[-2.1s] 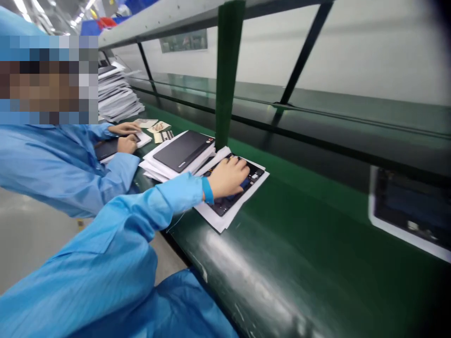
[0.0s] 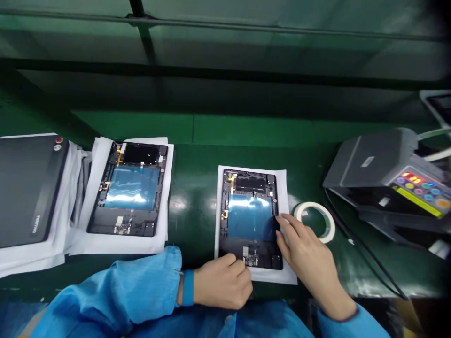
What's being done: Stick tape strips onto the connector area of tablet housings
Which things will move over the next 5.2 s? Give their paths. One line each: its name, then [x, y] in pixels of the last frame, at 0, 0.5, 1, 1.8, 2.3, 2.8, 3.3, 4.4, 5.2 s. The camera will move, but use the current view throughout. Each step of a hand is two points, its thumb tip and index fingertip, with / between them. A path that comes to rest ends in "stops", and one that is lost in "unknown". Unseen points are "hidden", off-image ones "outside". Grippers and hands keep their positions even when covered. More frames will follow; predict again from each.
black tablet housing on white sheet: [250, 219] [258, 221] [256, 223] [264, 221] [265, 224] [270, 224] [269, 221] [266, 223] [264, 229]
short white tape strip: hidden hidden [388, 195] [290, 190] [331, 194] [310, 203] [290, 208] [284, 212] [281, 213]
left hand: [250, 282]/[239, 283] [247, 288]/[241, 288] [251, 292]/[245, 292] [275, 227]/[268, 233] [284, 200]/[273, 205] [285, 197]/[278, 201] [286, 202]/[282, 205] [285, 203]/[278, 208] [277, 199]/[272, 203]
right hand: [279, 232]/[278, 218] [286, 233]/[281, 218] [384, 205]/[389, 195] [294, 196]/[284, 191] [337, 194]/[327, 187] [316, 202]/[308, 194] [293, 207]/[288, 195] [288, 210]/[283, 196] [287, 212]/[281, 200]

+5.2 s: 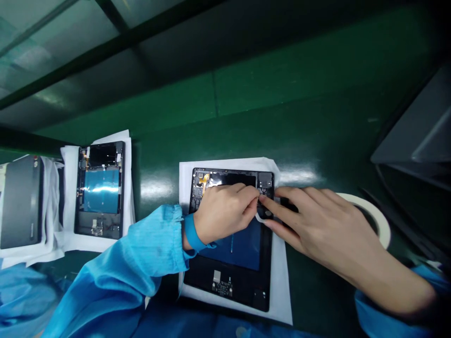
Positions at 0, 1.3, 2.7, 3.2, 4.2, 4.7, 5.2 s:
short white tape strip: [259, 217] [265, 214] [265, 193] [263, 193] stops
left hand: [255, 198]/[252, 201] [250, 212]/[252, 205] [252, 210]/[255, 202] [252, 211]/[254, 203] [252, 204]/[259, 196] [256, 204]/[259, 198] [198, 209]/[198, 188]
right hand: [267, 217]/[263, 198] [268, 211]/[266, 198] [271, 199]/[271, 192] [268, 198]/[270, 191] outside outside [295, 270]/[289, 260]

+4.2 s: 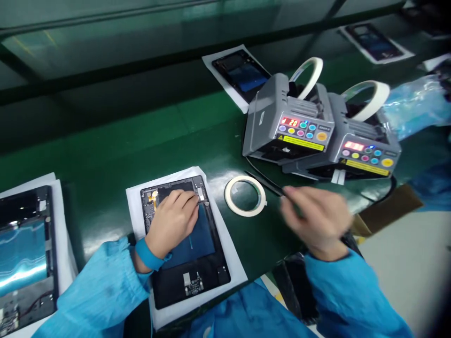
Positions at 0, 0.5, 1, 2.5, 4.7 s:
black tablet housing on white sheet: [185, 241] [186, 244] [186, 248] [174, 251] outside
wide white tape strip: [339, 177] [337, 178] [213, 238] [139, 207] hidden
left hand: [196, 206]/[199, 199] [198, 205]/[200, 201] [156, 230]/[152, 211] [160, 229]/[159, 209] [64, 284]/[64, 270]
right hand: [282, 197]/[282, 188] [340, 186]/[339, 186] [230, 236]/[226, 232] [160, 204]/[159, 200] [194, 232]/[185, 219]

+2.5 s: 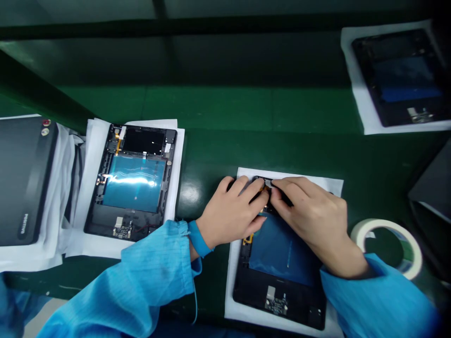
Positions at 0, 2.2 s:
black tablet housing on white sheet: [283, 252] [119, 205]
left hand: [264, 216]/[267, 193] [177, 220]/[175, 206]
right hand: [276, 189]/[275, 185] [310, 244]/[314, 225]

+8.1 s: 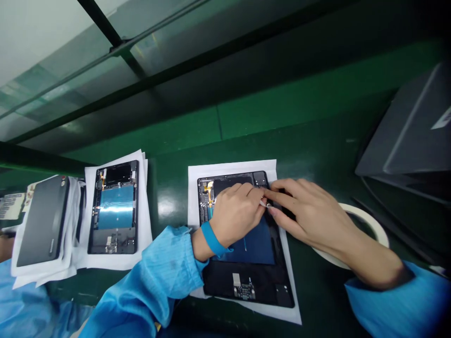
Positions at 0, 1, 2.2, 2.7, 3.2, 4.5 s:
black tablet housing on white sheet: [243, 238] [245, 237] [242, 237] [243, 238] [242, 237] [227, 239]
short white tape strip: [268, 205] [261, 211] [263, 197] [261, 208] [261, 207] hidden
left hand: [262, 199]/[259, 198] [256, 193]/[255, 197] [257, 194]/[254, 198] [257, 194]/[254, 198] [257, 194]/[255, 197] [214, 208]/[211, 195]
right hand: [270, 207]/[263, 193] [267, 212]/[262, 195] [270, 201]/[268, 192] [266, 212]/[261, 197] [265, 210]/[263, 198] [215, 190]/[215, 184]

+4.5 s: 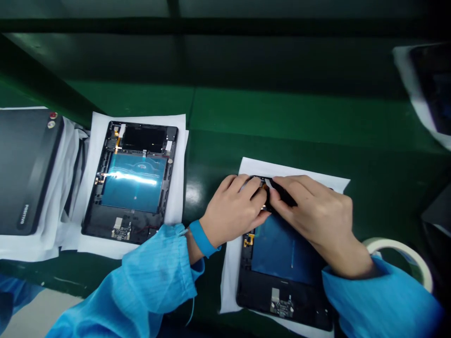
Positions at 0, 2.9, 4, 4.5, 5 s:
black tablet housing on white sheet: [288, 252] [289, 242] [289, 243] [288, 243] [293, 244]
wide white tape strip: [268, 183] [306, 184] stops
left hand: [268, 210]/[263, 193] [268, 190]/[261, 177] [265, 188]/[260, 178] stops
right hand: [276, 189]/[275, 181] outside outside outside outside

